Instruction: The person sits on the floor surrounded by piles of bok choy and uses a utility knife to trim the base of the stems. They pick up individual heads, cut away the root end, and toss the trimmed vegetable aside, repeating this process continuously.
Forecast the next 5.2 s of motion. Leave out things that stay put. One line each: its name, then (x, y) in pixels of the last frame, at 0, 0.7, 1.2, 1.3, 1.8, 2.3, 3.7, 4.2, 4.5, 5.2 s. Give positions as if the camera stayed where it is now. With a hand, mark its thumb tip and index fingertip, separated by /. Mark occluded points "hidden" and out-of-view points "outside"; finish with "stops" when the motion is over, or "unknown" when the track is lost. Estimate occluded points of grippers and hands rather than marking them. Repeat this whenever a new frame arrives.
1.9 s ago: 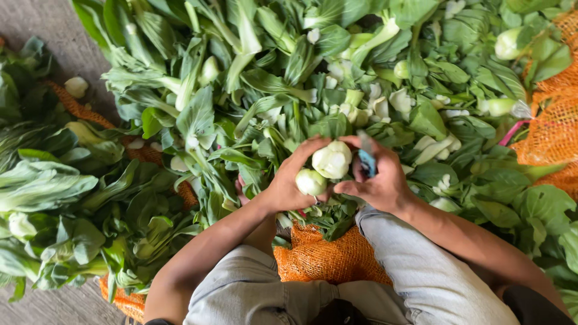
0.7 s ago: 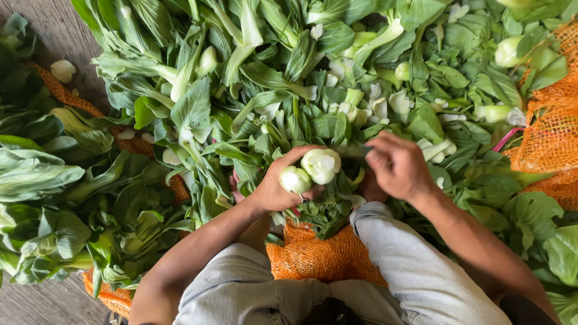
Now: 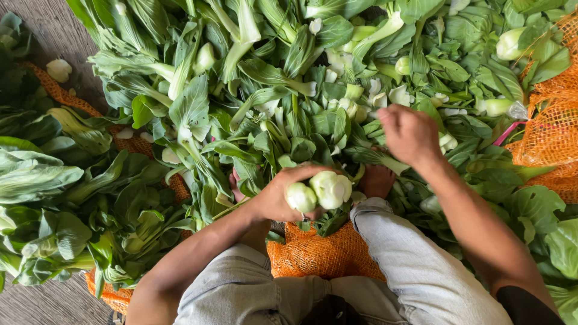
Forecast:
blue utility knife: (387, 140) (417, 132) (437, 116) (445, 101) (417, 102) (493, 72) (330, 151) (336, 117) (362, 139) (424, 67)
small bok choy head: (301, 197) (230, 141) (266, 119) (188, 120) hidden hidden hidden hidden hidden hidden
plump bok choy head: (331, 189) (388, 132) (281, 99) (192, 96) hidden hidden hidden hidden hidden hidden
slender bok choy head: hidden hidden hidden hidden hidden hidden (308, 142) (301, 163) (309, 161) (383, 69)
left hand: (319, 211)/(329, 165) (260, 131)/(226, 93) (280, 118)/(280, 100) (198, 108)/(201, 98) (165, 148)/(168, 137) (276, 183)/(279, 165) (311, 160)/(291, 125) (301, 169)/(296, 137) (305, 171)/(300, 119) (323, 151)/(306, 120)
right hand: (381, 114)/(386, 130) (379, 143)/(394, 120) (462, 86)/(422, 87) (465, 76)/(422, 90) (425, 88)/(400, 100) (455, 78)/(453, 76) (335, 154)/(339, 143) (347, 124)/(345, 125) (352, 148)/(339, 144) (385, 82)/(401, 61)

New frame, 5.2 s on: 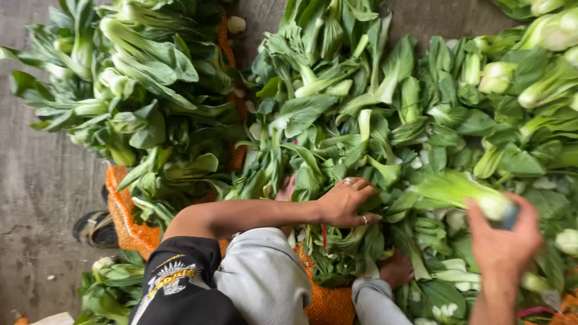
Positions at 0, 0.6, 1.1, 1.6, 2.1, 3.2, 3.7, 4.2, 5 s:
blue utility knife: (510, 217) (463, 232) (464, 231) (465, 238) (460, 238) (472, 244) (468, 234) (473, 244) (475, 245)
left hand: (377, 220)/(378, 188) (345, 124)/(345, 101) (326, 178)/(338, 170) unknown
right hand: (470, 206)/(492, 200) (457, 222)/(446, 221) (459, 223)/(446, 222) (458, 231)/(446, 229) (454, 232)/(442, 229) (465, 236)/(452, 233) (460, 227)/(448, 225) (466, 237)/(454, 234) (467, 239)/(455, 235)

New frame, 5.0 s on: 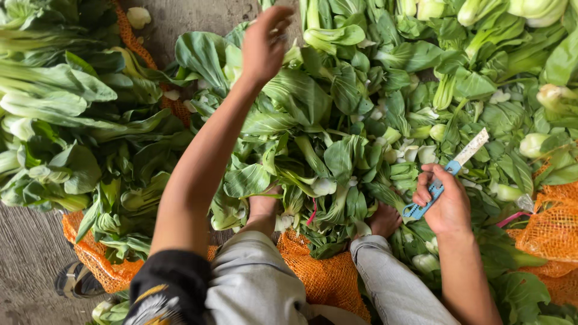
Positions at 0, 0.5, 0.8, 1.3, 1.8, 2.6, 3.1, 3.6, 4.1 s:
blue utility knife: (447, 173) (439, 170) (405, 174) (375, 175) (400, 148) (434, 169) (429, 171) (465, 142) (460, 41)
small bok choy head: (332, 38) (341, 76) (344, 123) (354, 165) (356, 177) (138, 91) hidden hidden hidden
left hand: (283, 32)/(294, 2) (326, 90)/(323, 65) (352, 141)/(349, 112) (355, 185)/(363, 159) (351, 193)/(363, 179) (121, 137)/(155, 79) (277, 132)/(286, 128) (300, 189)/(318, 187) (348, 191)/(353, 190)
right hand: (439, 169)/(427, 169) (431, 168)/(416, 166) (405, 179)/(403, 169) (381, 179)/(383, 165) (413, 154)/(395, 154) (448, 159)/(419, 162) (420, 170)/(419, 164) (444, 137)/(443, 134) (437, 68)/(484, 22)

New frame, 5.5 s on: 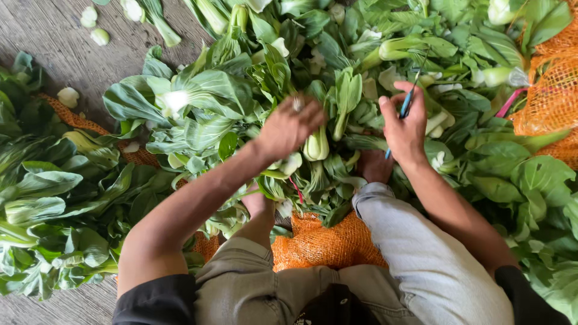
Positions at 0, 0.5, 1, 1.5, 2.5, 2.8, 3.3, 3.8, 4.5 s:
blue utility knife: (405, 107) (340, 119) (323, 146) (356, 118) (361, 123) (359, 124) (325, 137) (375, 104) (352, 124)
small bok choy head: hidden (294, 109) (303, 141) (311, 142) (270, 140) (301, 148) (292, 147) (285, 146) (237, 127)
thin bok choy head: (346, 104) (346, 104) (346, 104) (344, 113) (342, 125) (326, 136) (310, 132) (306, 132) (250, 106)
medium bok choy head: (316, 144) (316, 144) hidden hidden hidden hidden hidden hidden (330, 134)
left hand: (301, 128)/(317, 112) (299, 131)/(296, 89) (300, 160)/(301, 132) (301, 145)/(314, 131) (292, 147)/(282, 132) (322, 157)/(318, 125) (312, 148)/(304, 124) (314, 148)/(309, 123) (267, 133)/(249, 88)
right hand: (381, 103)/(394, 89) (351, 125)/(344, 111) (333, 148)/(330, 127) (352, 131)/(334, 124) (354, 129)/(353, 113) (338, 149)/(333, 133) (331, 148)/(339, 131) (376, 108)/(382, 99) (335, 139)/(336, 129)

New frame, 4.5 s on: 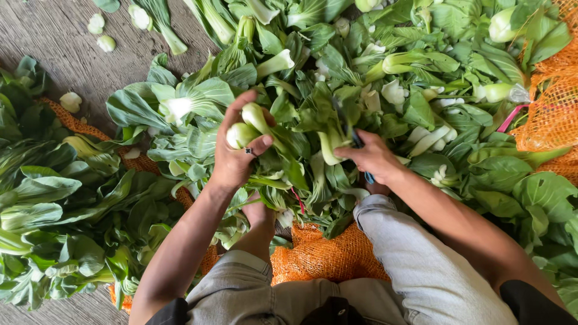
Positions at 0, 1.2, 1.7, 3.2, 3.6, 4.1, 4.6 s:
blue utility knife: (354, 135) (369, 138) (362, 147) (337, 169) (387, 114) hidden hidden
small bok choy head: (241, 136) (296, 161) (300, 156) (285, 173) (287, 171) (142, 145) hidden
thin bok choy head: (256, 116) (294, 138) (296, 133) (287, 155) (292, 152) hidden hidden
medium bok choy head: (332, 144) (328, 144) (326, 137) (315, 159) (318, 161) (132, 118) hidden
left hand: (272, 143)/(255, 98) (320, 175)/(310, 134) (332, 167)/(312, 124) (304, 184)/(300, 146) (314, 188)/(310, 149) (145, 129)/(146, 116) (148, 137)/(135, 126)
right hand: (337, 149)/(338, 140) (335, 171)/(343, 128) (349, 168)/(351, 120) (337, 179)/(347, 153) (387, 107)/(377, 114) (396, 87)/(387, 95) (377, 81)/(374, 85)

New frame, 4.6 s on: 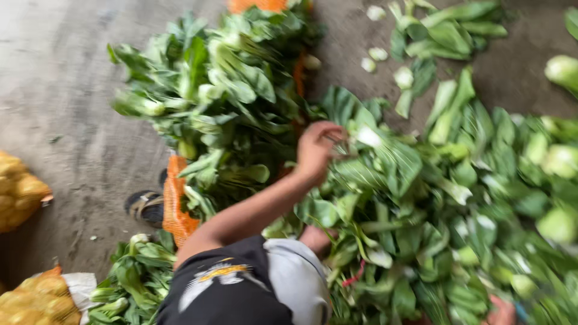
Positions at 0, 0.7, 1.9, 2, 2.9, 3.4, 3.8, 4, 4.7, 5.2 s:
blue utility knife: hidden outside hidden hidden outside outside (450, 294) (447, 300) (511, 309) outside
large bok choy head: hidden (570, 232) (570, 232) (570, 232) (442, 307) (430, 248) (429, 254) (425, 265) (434, 266) (438, 282)
left hand: (336, 139)/(340, 126) (374, 268)/(397, 267) (357, 250)/(370, 250) (349, 246)/(368, 249) outside/(464, 301) (419, 280)/(445, 236) (415, 280)/(436, 239) (411, 299)/(434, 257) (424, 293)/(444, 253) (406, 305)/(455, 263)
right hand: (493, 286)/(483, 285) outside outside outside outside/(480, 292) (509, 315)/outside (452, 306)/(462, 293) (452, 304)/(464, 303) (539, 320)/(485, 297) (433, 314)/(455, 275)

